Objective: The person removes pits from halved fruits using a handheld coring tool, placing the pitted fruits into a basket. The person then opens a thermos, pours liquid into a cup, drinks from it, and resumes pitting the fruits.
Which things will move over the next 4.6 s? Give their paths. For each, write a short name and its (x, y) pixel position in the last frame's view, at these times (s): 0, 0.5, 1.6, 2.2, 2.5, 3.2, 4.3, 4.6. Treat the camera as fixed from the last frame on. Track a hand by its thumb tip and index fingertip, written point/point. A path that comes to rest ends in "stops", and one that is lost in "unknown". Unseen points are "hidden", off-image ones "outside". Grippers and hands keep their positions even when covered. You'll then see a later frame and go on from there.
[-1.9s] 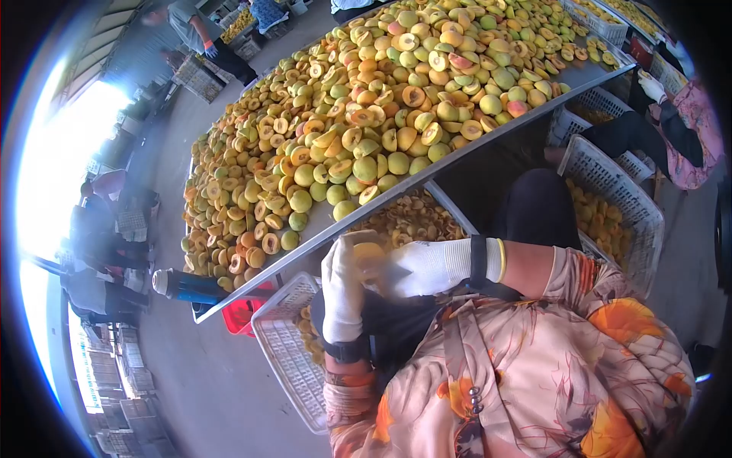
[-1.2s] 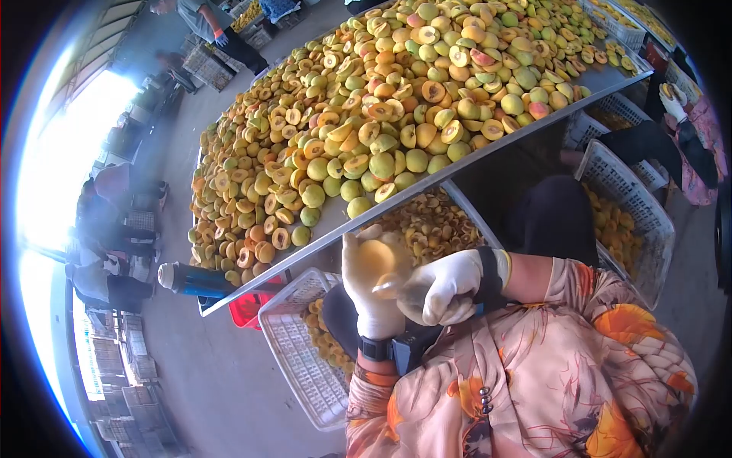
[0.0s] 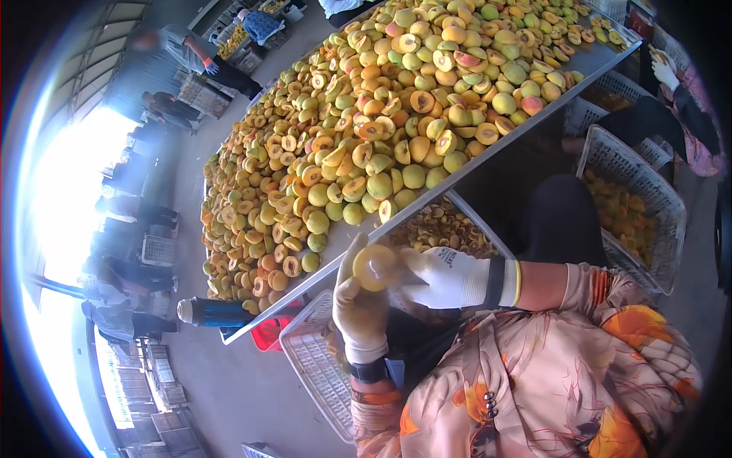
metal coring tool: (406, 275) hidden (401, 298) (404, 301) (397, 306) (441, 249) (446, 248) (456, 297)
yellow-green peach half: (374, 267) (380, 287) (374, 279) (383, 274) (372, 290) hidden hidden hidden
pale yellow peach half: (388, 211) (388, 211) (388, 211) (388, 211) (388, 211) (388, 211) (363, 285) (324, 282)
left hand: (351, 281)/(361, 238) (348, 290)/(365, 269) (339, 278)/(355, 261) (354, 268)/(384, 256) (340, 281)/(373, 261) (360, 227)/(348, 230) (336, 276)/(353, 264) (308, 276)/(319, 268)
right hand: (403, 284)/(406, 272) (410, 310)/(413, 297) (406, 315)/(400, 311) (420, 325)/(434, 319) (419, 330)/(426, 326) (449, 267)/(450, 257) (448, 257)/(446, 231) (465, 302)/(455, 291)

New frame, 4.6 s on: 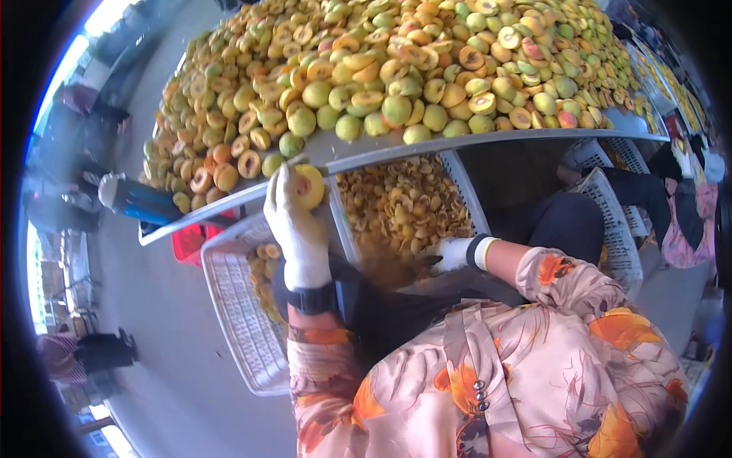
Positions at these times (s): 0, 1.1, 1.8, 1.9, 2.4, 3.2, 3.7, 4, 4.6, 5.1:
metal coring tool: (426, 261) (386, 196) (417, 253) (425, 260) (450, 260) (433, 231) (433, 213) (430, 225) (426, 188) (416, 227)
pale yellow peach half: (305, 187) (334, 199) (371, 208) (383, 210) (431, 222) hidden hidden hidden hidden hidden
yellow-green peach half: (349, 127) (349, 127) (349, 127) (349, 127) (349, 127) (349, 127) (358, 144) (363, 145) (356, 146) (387, 186)
left hand: (289, 172)/(304, 168) (314, 179)/(341, 172) (367, 218)/(393, 204) (376, 213)/(397, 202) (403, 194)/(426, 197) (306, 166)/(292, 159) (339, 140)/(323, 131) (364, 136)/(340, 130) (359, 130)/(357, 119) (359, 174)/(387, 159)
right hand: (436, 270)/(424, 255) (386, 229)/(390, 197) (415, 274)/(417, 258) (420, 282)/(422, 266) (450, 306)/(452, 299) (446, 243)/(440, 232) (443, 231)/(439, 218) (442, 245)/(440, 228) (435, 211)/(442, 196) (409, 241)/(413, 224)

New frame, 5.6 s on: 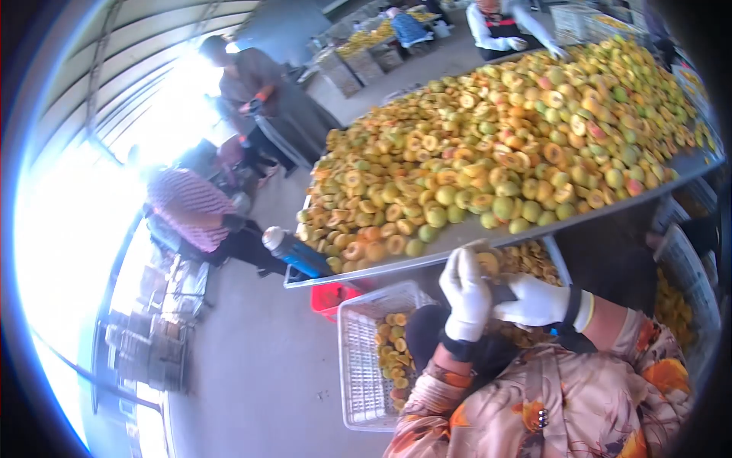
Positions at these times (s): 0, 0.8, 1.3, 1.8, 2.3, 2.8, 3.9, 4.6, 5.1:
metal coring tool: (501, 292) (499, 289) (506, 289) (513, 280) (521, 290) (518, 276) (510, 287) (500, 304) (500, 304)
green peach half: (429, 232) (429, 232) (429, 232) (429, 232) (429, 232) (429, 232) (486, 278) (480, 283) (477, 280)
left hand: (468, 249)/(483, 241) (458, 248)/(480, 244) (472, 238)/(502, 248) (462, 238)/(496, 243) (400, 261)/(391, 256) (436, 229)/(418, 222) (492, 275)/(490, 263) (467, 274)/(481, 262) (463, 264)/(478, 259)
right hand: (497, 312)/(481, 287) (499, 308)/(483, 286) (506, 316)/(506, 314) (524, 307)/(524, 311) (529, 298)/(531, 292) (521, 286)/(526, 278) (504, 298)/(510, 284) (497, 314)/(503, 302) (495, 318)/(490, 305)

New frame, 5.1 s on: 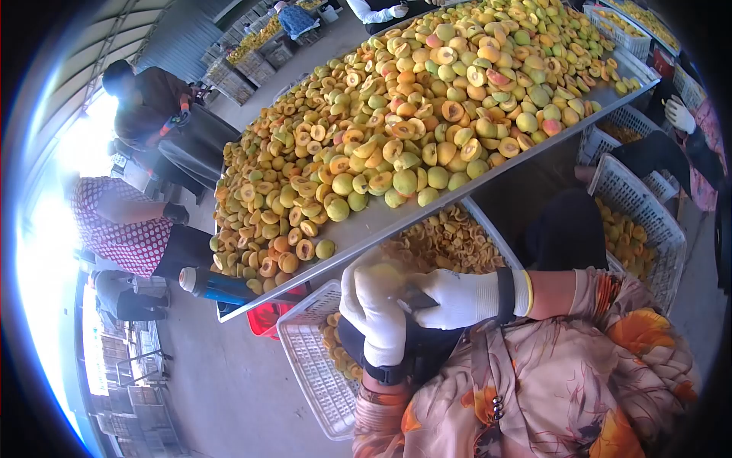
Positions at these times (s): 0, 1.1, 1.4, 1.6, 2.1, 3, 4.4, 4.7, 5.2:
metal coring tool: (416, 299) (407, 285) (399, 281) (409, 280) (408, 278) (401, 275) (371, 217) (391, 187) (374, 186)
green peach half: (387, 275) (379, 266) (376, 263) (385, 264) (391, 263) (363, 279) hidden hidden hidden
orange peach half: hidden hidden hidden hidden hidden hidden (352, 244) (345, 223) (333, 223)
left hand: (356, 270)/(375, 256) (343, 257)/(370, 240) (338, 253)/(370, 235) (360, 257)/(375, 240) (362, 243)/(389, 240) (330, 266)/(354, 257) (360, 255)/(348, 224) (363, 232)/(332, 210) (342, 237)/(327, 210)
right hand: (415, 316)/(405, 302) (408, 298)/(395, 295) (408, 301)/(402, 299) (412, 296)/(408, 293) (421, 312)/(419, 311) (423, 307)/(427, 307) (363, 239)/(370, 216) (376, 200)/(381, 205) (363, 203)/(362, 198)

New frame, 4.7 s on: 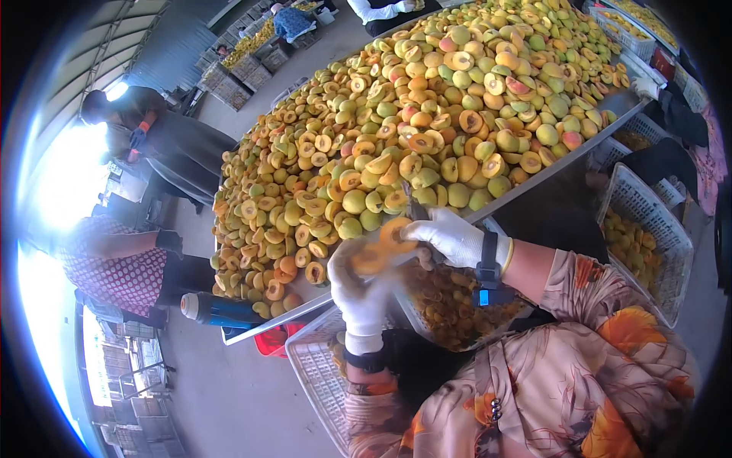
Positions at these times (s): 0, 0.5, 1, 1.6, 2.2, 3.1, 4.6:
metal coring tool: (419, 215) (398, 213) (393, 212) (392, 259) (397, 273) (396, 275) (431, 277)
orange peach half: (369, 259) (354, 257) (360, 251) (372, 253) (371, 255) (382, 264) (367, 271)
orange peach half: (397, 235) (388, 239) (403, 241) (368, 246) stops
left hand: (390, 268)/(354, 244) (366, 274)/(346, 241) (360, 252)/(349, 237) (349, 254)/(361, 244) (357, 253)/(366, 248) (367, 261)/(371, 255) (366, 255)/(368, 253)
right hand: (403, 232)/(407, 235) (387, 233)/(385, 226) (399, 228)/(399, 214) (398, 272)/(399, 259) (401, 284)/(389, 274) (400, 291)/(387, 278) (455, 301)/(458, 299)

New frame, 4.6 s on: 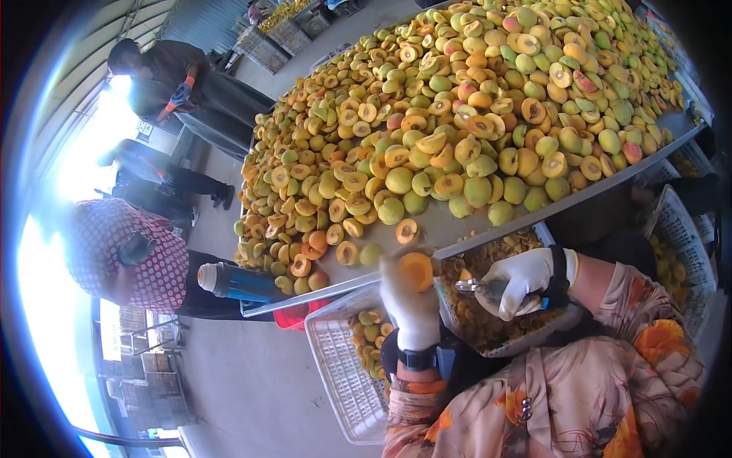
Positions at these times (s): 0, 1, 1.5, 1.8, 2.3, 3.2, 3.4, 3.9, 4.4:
metal coring tool: (485, 287) (468, 236) (453, 216) (445, 220) (436, 255) (428, 269) (435, 270) (462, 275) (495, 291)
orange peach half: (408, 232) (415, 228) (420, 244) (427, 243) (403, 243) (407, 249) (412, 248) (440, 253) hidden
left hand: (416, 253)/(416, 249) (422, 221)/(405, 221) (418, 235)/(424, 225) (429, 236)/(428, 223) (378, 233)/(392, 221) (382, 237)/(399, 227) (386, 238)/(404, 227) (405, 238)/(434, 229) (334, 306)/(328, 304)
right hand: (507, 319)/(509, 315) (463, 265)/(468, 255) (444, 238)/(444, 213) (445, 240)/(445, 216) (438, 272)/(445, 251) (431, 292)/(414, 273) (433, 286)/(413, 264) (483, 309)/(482, 308) (513, 295)/(507, 288)

